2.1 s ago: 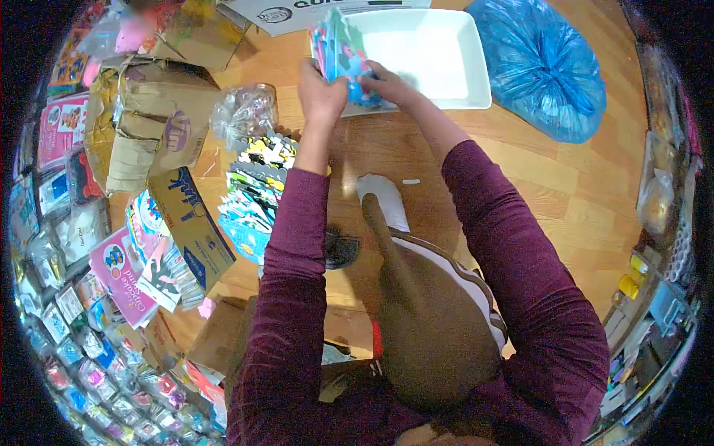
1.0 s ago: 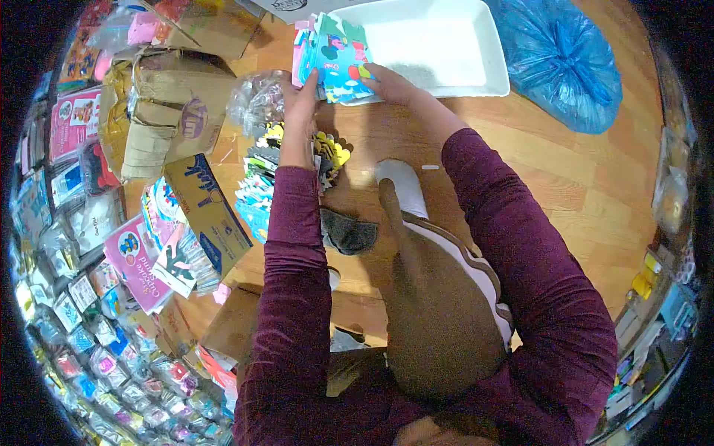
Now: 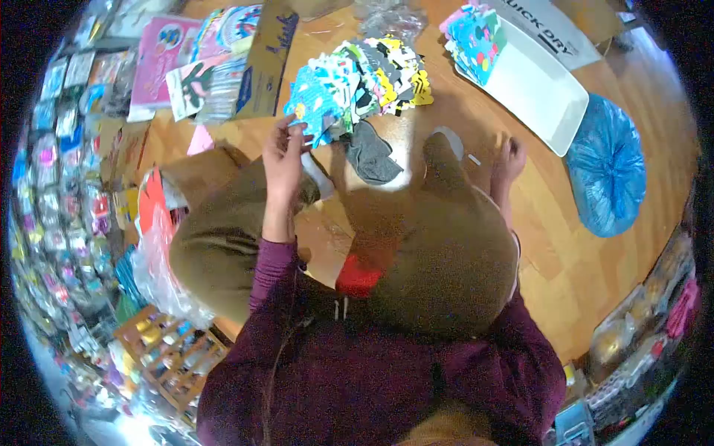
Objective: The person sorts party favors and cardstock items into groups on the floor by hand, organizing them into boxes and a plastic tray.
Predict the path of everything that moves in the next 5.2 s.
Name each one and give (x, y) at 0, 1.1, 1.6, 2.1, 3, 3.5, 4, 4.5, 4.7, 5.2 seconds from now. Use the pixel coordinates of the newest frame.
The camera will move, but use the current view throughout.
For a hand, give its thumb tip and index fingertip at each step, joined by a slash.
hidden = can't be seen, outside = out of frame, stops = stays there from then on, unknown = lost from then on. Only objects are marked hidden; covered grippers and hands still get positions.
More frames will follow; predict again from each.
small blue chick-print favor boxes: (312, 106) (312, 106) (312, 106) (317, 110) (321, 118) (324, 129) (326, 126) (431, 78) (477, 98) (485, 134)
left hand: (299, 129)/(296, 118) (205, 179)/(206, 163) (285, 140)/(278, 132) (306, 123)/(284, 99) (305, 115)/(291, 94) (303, 133)/(290, 117) (304, 135)/(299, 115) (382, 71)/(379, 57) (443, 83)/(449, 73) (443, 104)/(445, 110)
right hand: (505, 139)/(509, 138) (538, 270)/(536, 268) (636, 340)/(635, 339) (540, 117)/(539, 115) (443, 121)/(445, 124) (439, 130)/(441, 131) (443, 131)/(445, 132) (444, 74)/(447, 64) (480, 93)/(488, 78) (478, 139)/(491, 127)

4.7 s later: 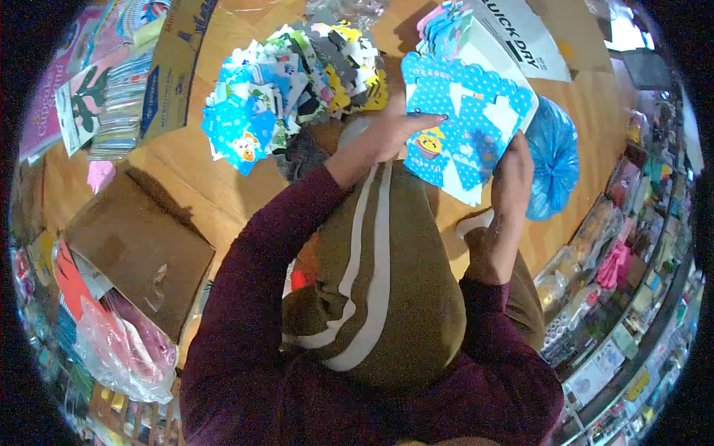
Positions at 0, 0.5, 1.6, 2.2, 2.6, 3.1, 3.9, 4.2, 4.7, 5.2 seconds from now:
small blue chick-print favor boxes: (460, 125) (442, 142) (451, 98) (447, 92) (444, 99) (435, 98) (492, 70) (454, 45) stops
left hand: (440, 115)/(442, 98) (411, 120)/(406, 121) (404, 70)/(424, 74) (396, 76)/(415, 80) (395, 74)/(416, 78) (402, 87)/(396, 66) (399, 116)/(400, 99) (389, 113)/(387, 100) (361, 120)/(364, 108) (244, 137)/(214, 98)
right hand: (490, 144)/(495, 122) (441, 155)/(455, 142) (468, 103)/(466, 110) (477, 101)/(468, 119) (474, 109)/(475, 131) (456, 108)/(456, 98) (499, 74)/(508, 73) (445, 47)/(466, 54) (446, 61)/(458, 59) (461, 136)/(459, 135)

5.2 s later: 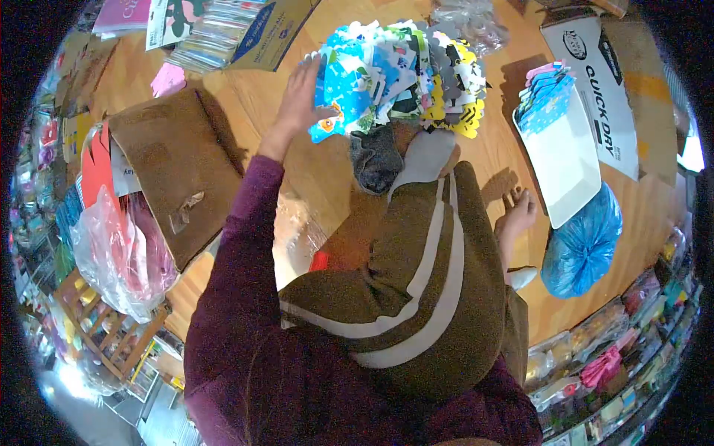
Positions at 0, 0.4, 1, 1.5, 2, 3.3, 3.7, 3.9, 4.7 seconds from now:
blue puppy-print favor boxes: (338, 98) (341, 99) (346, 102) (418, 87) (423, 98) (397, 76) stops
white and green giraffe favor box: hidden hidden hidden (470, 73) (483, 106) (459, 111) stops
left hand: (333, 106)/(321, 57) (325, 99)/(326, 48) (332, 96)/(328, 67) (390, 72)/(383, 63) (399, 88)/(390, 69) (362, 63)/(364, 52) (370, 65)/(370, 55) stops
right hand: (527, 191)/(525, 190) (518, 185)/(515, 184) (510, 182)/(506, 182) (490, 121)/(483, 115) (488, 126)/(486, 117) (509, 128)/(513, 125) (538, 97)/(556, 114) (536, 97)/(554, 115) (557, 97)/(565, 109)

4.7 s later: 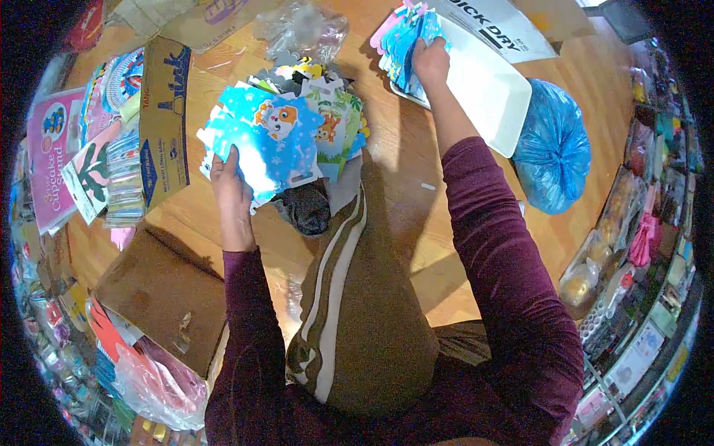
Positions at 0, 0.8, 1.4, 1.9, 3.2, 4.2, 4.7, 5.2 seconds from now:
blue polka-dot favor box: (431, 33) (468, 74) (496, 116) hidden hidden hidden hidden hidden
blue puppy-print favor boxes: (261, 136) (262, 137) (225, 130) (350, 121) (465, 126) (533, 142) hidden hidden
blue Captain America favor box: hidden hidden (283, 145) (283, 145) (281, 146) (420, 161) stops
left hand: (234, 148)/(232, 138) (236, 147)/(235, 141) (199, 146)/(198, 136) (299, 139)/(316, 137) (258, 150)/(227, 143) (363, 135)/(351, 115) unknown
right hand: (419, 40)/(437, 44) (472, 82)/(486, 78) (504, 131)/(517, 125) (413, 98)/(403, 85) (485, 148)/(490, 131) (541, 166)/(546, 153) unknown

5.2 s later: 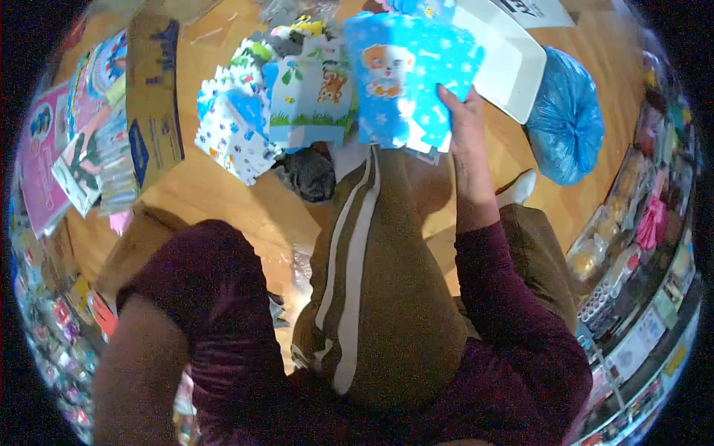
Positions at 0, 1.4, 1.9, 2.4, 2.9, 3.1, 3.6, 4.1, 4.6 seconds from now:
small blue chick-print favor boxes: (430, 7) (430, 7) (430, 7) (432, 1) (480, 42) (507, 50) (439, 135) (422, 121) (422, 121)
blue puppy-print favor boxes: hidden (399, 67) (284, 85) (278, 78) (268, 82) stops

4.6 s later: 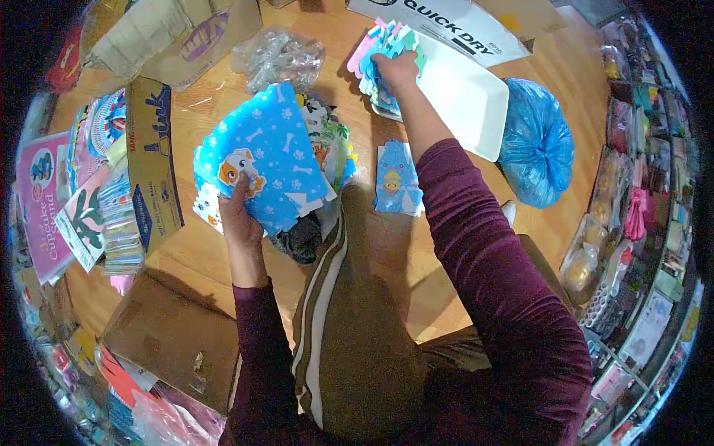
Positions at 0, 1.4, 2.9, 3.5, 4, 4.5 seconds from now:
blue and green Peppa Pig favor boxes: (396, 67) (448, 84) (334, 153) (346, 141) (338, 151) (337, 152)
blue puppy-print favor boxes: (262, 158) (290, 149) hidden hidden hidden hidden
left hand: (244, 174)/(240, 160) (263, 155)/(264, 149) (298, 174)/(299, 151) (289, 172)/(306, 124) (277, 163)/(323, 115) (293, 161)/(332, 135)
right hand: (372, 56)/(411, 55) (485, 120)/(485, 89) (354, 145)/(365, 113) (398, 133)/(373, 114) (353, 164)/(351, 114) (348, 170)/(349, 110)

